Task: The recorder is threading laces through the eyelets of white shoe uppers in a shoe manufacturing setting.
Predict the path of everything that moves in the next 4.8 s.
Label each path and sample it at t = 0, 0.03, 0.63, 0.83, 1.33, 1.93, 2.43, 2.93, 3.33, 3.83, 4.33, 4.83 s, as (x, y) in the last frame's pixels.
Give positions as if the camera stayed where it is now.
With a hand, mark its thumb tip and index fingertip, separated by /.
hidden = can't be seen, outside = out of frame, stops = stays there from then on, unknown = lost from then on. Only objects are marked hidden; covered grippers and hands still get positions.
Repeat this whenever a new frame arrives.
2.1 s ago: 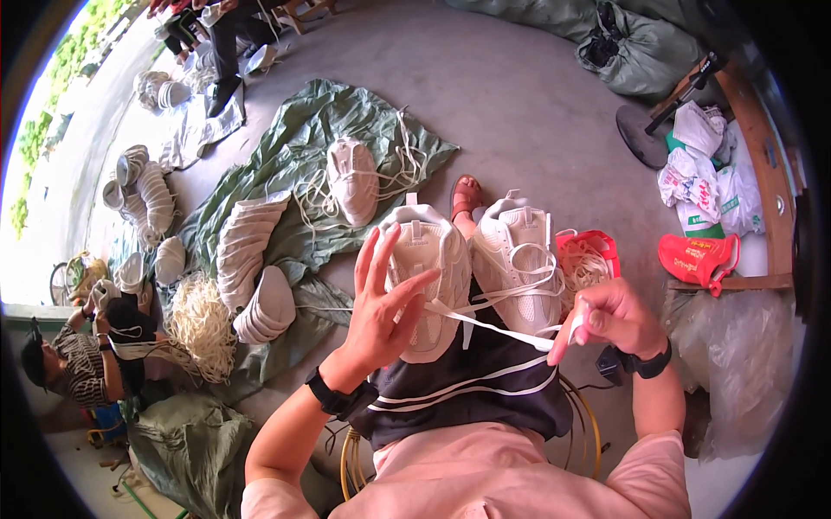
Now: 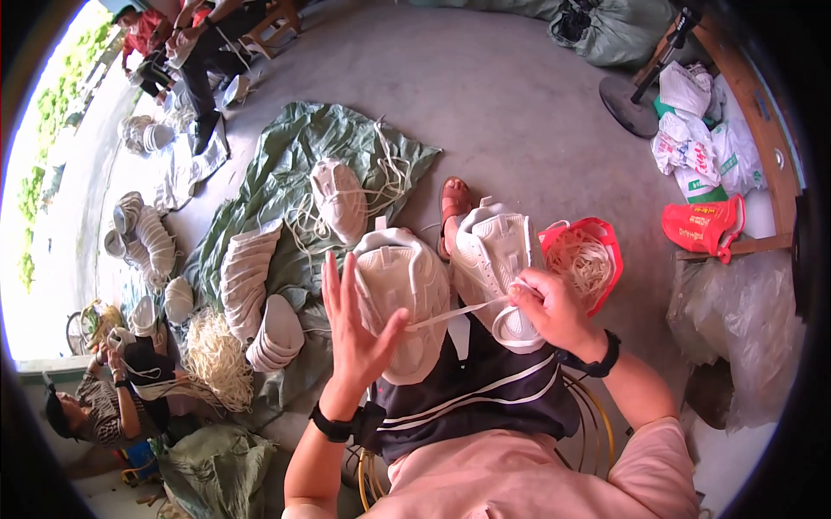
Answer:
white shoe upper: (400, 301) (407, 295) (468, 189) (470, 206) (406, 394) outside (389, 461) (386, 411) (378, 388) hidden hidden hidden
flat white shoelace: (467, 310) (474, 303) (539, 224) (545, 247) (502, 413) outside (481, 483) (482, 425) (474, 413) (459, 413) (482, 401) (476, 407)
left hand: (407, 310)/(350, 254) (421, 304)/(366, 245) (488, 197)/(440, 150) (488, 211)/(443, 157) (433, 383)/(372, 331) outside/(338, 499) (419, 451)/(349, 411) (424, 402)/(354, 346) (416, 382)/(350, 321) unknown
right hand: (519, 287)/(526, 293) (521, 283)/(530, 289) (576, 231)/(581, 229) (586, 253)/(591, 254) (564, 410)/(570, 409) outside (544, 489)/(553, 486) (543, 433)/(548, 433) (535, 423)/(537, 425) (526, 425)/(531, 427) (563, 409)/(561, 408) (575, 409)/(565, 414)

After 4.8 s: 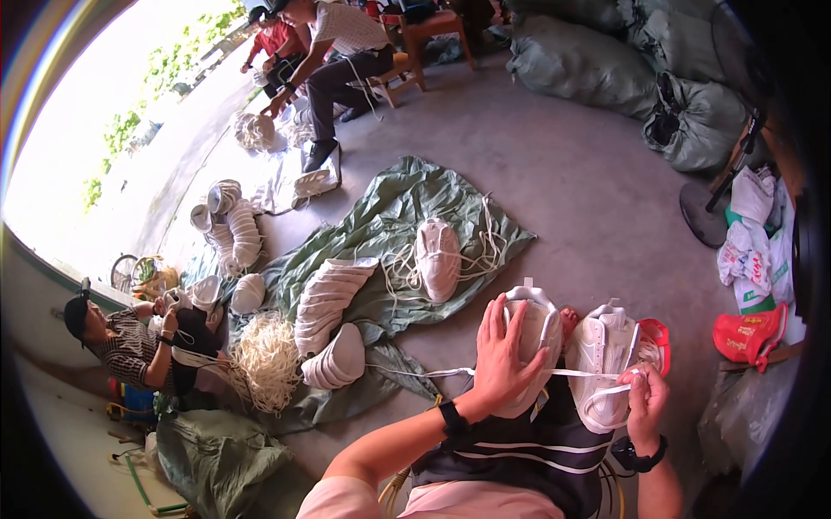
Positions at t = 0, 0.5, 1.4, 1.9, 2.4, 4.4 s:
white shoe upper: hidden hidden (514, 348) hidden hidden (533, 336)
flat white shoelace: (584, 374) (580, 375) (571, 377) (573, 378) (571, 381) (589, 348)
right hand: (640, 371)/(633, 382) (646, 370)/(633, 383) (632, 370)/(619, 382) (637, 371)/(623, 383) (638, 374)/(622, 383) (664, 337)/(659, 352)

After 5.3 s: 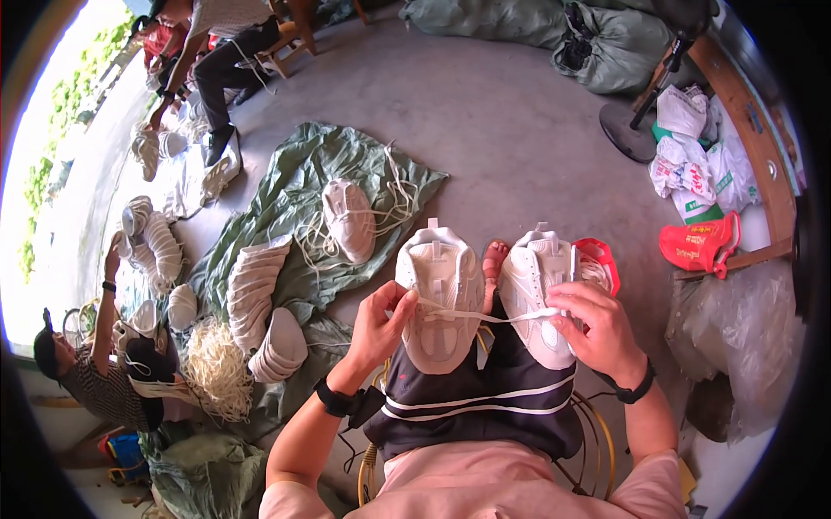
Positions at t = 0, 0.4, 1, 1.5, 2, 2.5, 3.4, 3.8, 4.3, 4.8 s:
white shoe upper: (439, 298) (446, 298) (437, 286) (432, 267) (416, 265) (397, 275) (381, 299) (371, 314) (357, 329) (385, 331)
flat white shoelace: (493, 318) (451, 310) (435, 291) (414, 278) (355, 283) (314, 307) (273, 341) (259, 343) (246, 362) (265, 359)
left hand: (419, 292)/(416, 305) (428, 286)/(424, 303) (420, 271)/(419, 292) (415, 280)/(398, 283) (308, 278)/(303, 277) (234, 304)/(229, 307) (150, 346)/(151, 349) (142, 343)/(141, 351) (116, 370)/(118, 375) (117, 368)/(118, 369)
right hand: (558, 319)/(558, 303) (483, 311)/(500, 253) (461, 298)/(484, 243) (456, 285)/(477, 229) (444, 283)/(463, 226) (429, 290)/(447, 230) (418, 312)/(433, 251) (408, 326)/(423, 264) (395, 339)/(408, 277) (418, 338)/(436, 279)

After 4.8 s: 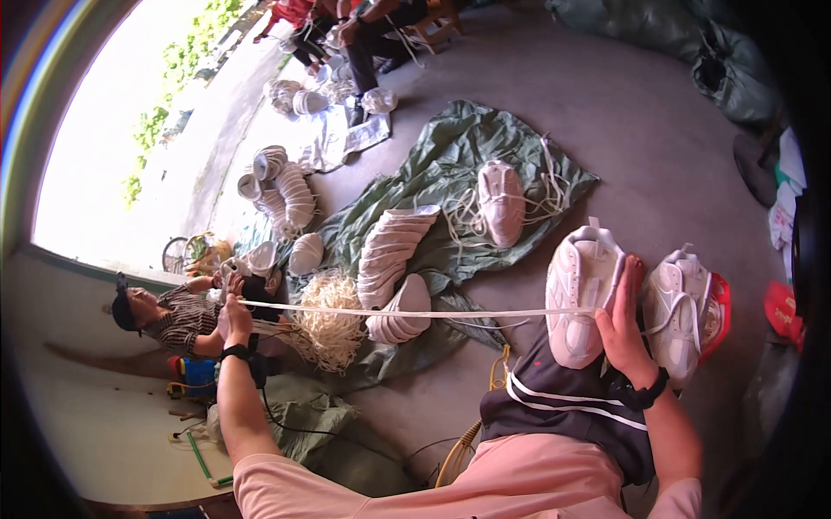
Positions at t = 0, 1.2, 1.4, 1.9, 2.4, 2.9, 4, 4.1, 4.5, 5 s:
white shoe upper: (583, 296) (607, 277) (608, 273) (608, 273) (606, 270) (613, 268) (624, 257) (622, 251) (621, 260) (626, 257)
flat white shoelace: (409, 314) (465, 294) (490, 309) (575, 364) (593, 345) (590, 344) (606, 295) (572, 349) (599, 312) (604, 281)
left hand: (236, 299)/(235, 301) (203, 239)/(207, 242) (249, 222)/(250, 224) (557, 288)/(553, 291) (574, 286)/(566, 290) (583, 285)/(582, 281) (588, 280)/(585, 279) (588, 280)/(586, 278) (594, 279)/(589, 277) (598, 277)/(598, 271)
right hand: (605, 307)/(631, 257) (606, 307)/(612, 305) (610, 334)/(617, 332) (601, 426)/(612, 411) (597, 424)/(607, 405) (607, 405)/(611, 386) (600, 340)/(588, 306) (614, 312)/(613, 270) (623, 284)/(649, 241) (620, 273)/(647, 239)

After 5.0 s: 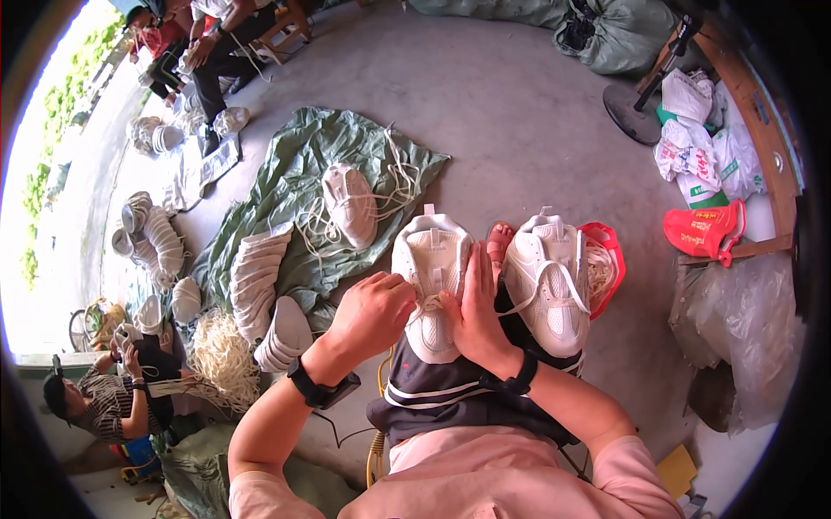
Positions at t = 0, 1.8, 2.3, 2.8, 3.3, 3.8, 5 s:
white shoe upper: (432, 285) (651, 205) (661, 210) (605, 289) (588, 329) (553, 348) (548, 334)
flat white shoelace: (423, 309) (602, 237) (609, 239) (542, 315) (528, 350) (493, 362) (490, 359)
left hand: (415, 306)/(413, 299) (594, 244)/(605, 219) (601, 244)/(614, 218) (531, 319)/(553, 289) (524, 351)/(546, 331) (498, 345)/(491, 340) (510, 339)/(501, 326)
right hand: (448, 292)/(480, 244) (601, 239)/(622, 199) (613, 240)/(635, 202) (556, 305)/(593, 256) (541, 331)/(587, 282) (519, 348)/(565, 300) (521, 338)/(565, 294)

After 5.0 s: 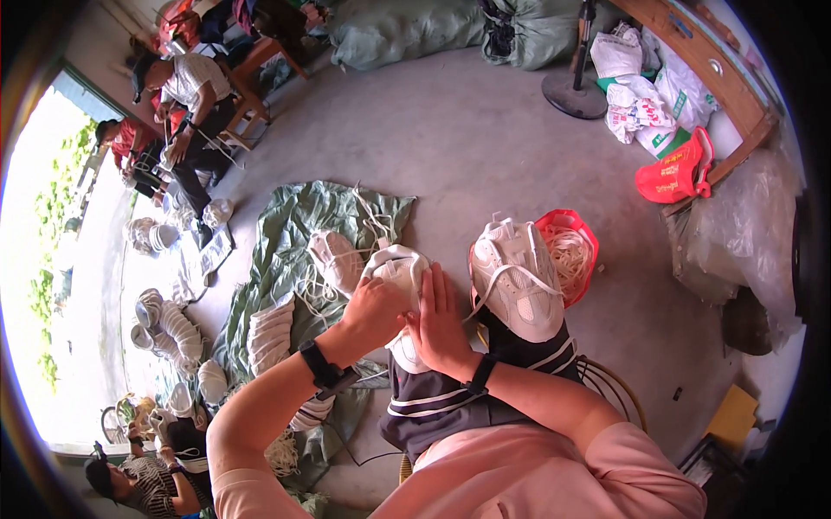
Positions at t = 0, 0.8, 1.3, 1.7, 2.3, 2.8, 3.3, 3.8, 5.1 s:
white shoe upper: (403, 298) (393, 302) (391, 313) (384, 316) (377, 316) (381, 315) (394, 314) (393, 313) (398, 308)
flat white shoelace: (395, 335) (381, 335) (379, 336) (383, 321) (475, 267) (463, 270) (411, 312) (406, 307) (427, 277)
left hand: (406, 316)/(397, 309) (399, 291)/(389, 291) (397, 295)/(398, 292) (373, 297)/(376, 270) (359, 300)/(364, 277) (378, 325)/(368, 275) (386, 328)/(383, 302) (379, 320)/(378, 316) (391, 313)/(384, 307)
right hand: (413, 314)/(435, 270) (401, 318)/(417, 274) (397, 314)/(399, 291) (395, 310)/(398, 307) (602, 180)/(594, 179) (563, 183)/(556, 186) (430, 310)/(438, 294) (423, 297)/(434, 297) (465, 235)/(479, 253)

